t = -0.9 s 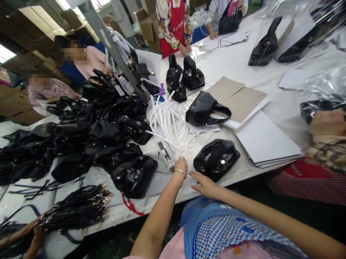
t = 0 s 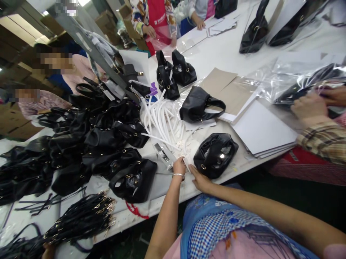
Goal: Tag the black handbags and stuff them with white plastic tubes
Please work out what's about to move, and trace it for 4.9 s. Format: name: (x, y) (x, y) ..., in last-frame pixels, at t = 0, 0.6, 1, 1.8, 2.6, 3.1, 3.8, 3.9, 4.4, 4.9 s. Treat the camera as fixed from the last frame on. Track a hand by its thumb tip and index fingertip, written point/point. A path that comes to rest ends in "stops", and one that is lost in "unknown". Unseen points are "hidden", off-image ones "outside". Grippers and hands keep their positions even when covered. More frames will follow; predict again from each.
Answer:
white hang tag with string: hidden hidden (187, 165) (186, 161) (188, 161) (191, 167) (220, 175) (220, 174) (213, 170) (224, 177)
left hand: (182, 163)/(184, 158) (188, 162)/(187, 158) (189, 163)/(191, 161) (185, 159)/(187, 157) (184, 162)/(185, 161) (193, 171)/(196, 170) (207, 169)/(205, 166) (206, 168)/(206, 166) (208, 170)/(204, 166) (202, 172)/(203, 172)
right hand: (195, 181)/(189, 166) (194, 179)/(189, 165) (192, 179)/(190, 163) (187, 174)/(188, 160) (188, 168)/(185, 164) (197, 183)/(191, 164) (220, 176)/(219, 174) (218, 175)/(218, 172) (213, 170)/(213, 169) (217, 177)/(215, 177)

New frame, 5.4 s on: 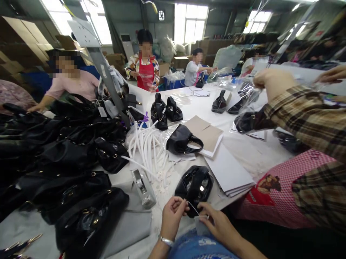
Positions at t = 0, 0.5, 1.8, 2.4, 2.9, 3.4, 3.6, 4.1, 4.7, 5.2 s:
white hang tag with string: (201, 224) (203, 227) (195, 206) (194, 206) (192, 206) (192, 206) (194, 212) (197, 217) (214, 200) (197, 187)
left hand: (185, 201)/(184, 202) (186, 200)/(186, 202) (194, 205)/(190, 203) (192, 204)/(188, 203) (191, 203)/(188, 201) (193, 207)/(190, 202) (192, 210)/(189, 202) (193, 214)/(189, 208) (197, 202)/(197, 211) (199, 195)/(196, 191)
right hand: (202, 218)/(197, 211) (201, 218)/(196, 218) (197, 205)/(195, 204) (196, 204)/(194, 203) (195, 204)/(192, 202) (195, 203)/(193, 203) (197, 204)/(195, 204) (201, 215)/(198, 216) (220, 202)/(216, 198) (204, 184)/(201, 182)

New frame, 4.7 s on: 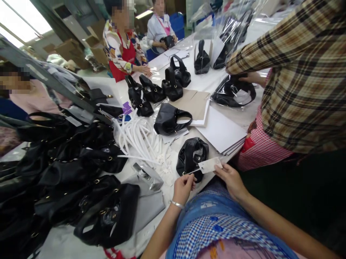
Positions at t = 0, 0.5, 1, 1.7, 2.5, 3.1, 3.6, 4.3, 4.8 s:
black handbag: (192, 158) (192, 162) (191, 167) (191, 168) (191, 168) (194, 165) (194, 163) (190, 161) (190, 161)
white hang tag with string: (210, 165) (193, 159) (193, 167) (195, 167) (195, 167) (195, 167) hidden hidden hidden
left hand: (193, 174)/(196, 181) (193, 167)/(191, 164) (194, 168)/(195, 167) (189, 169)/(190, 160) (188, 169)/(190, 162) (190, 165)/(189, 155) (191, 166)/(191, 158) (176, 158)/(177, 158) (180, 159)/(180, 159)
right hand: (214, 166)/(211, 163) (198, 155)/(195, 154) (195, 162)/(189, 158) (202, 164)/(198, 165) (206, 164)/(201, 167) (202, 166)/(200, 161) (198, 163)/(195, 163) (195, 164)/(188, 162) (197, 163)/(195, 164)

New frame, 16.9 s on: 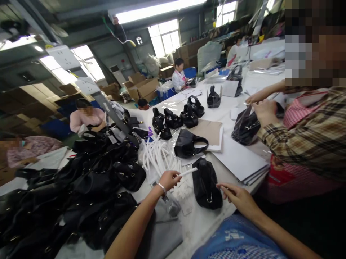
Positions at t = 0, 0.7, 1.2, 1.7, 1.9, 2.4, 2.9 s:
white plastic tube: (176, 177) (240, 190) (229, 199) (220, 186) (214, 185) (211, 182) (205, 166)
left hand: (181, 177)/(181, 177) (197, 166)/(194, 163) (200, 167)/(202, 159) (206, 169)/(201, 161) (208, 171)/(206, 170) (205, 168)/(204, 164) (192, 162)/(197, 162)
right hand: (222, 188)/(217, 187) (240, 190)/(230, 192) (223, 187)/(220, 196) (209, 169)/(208, 176) (206, 169)/(204, 176) (213, 183)/(208, 183) (209, 168)/(205, 167)

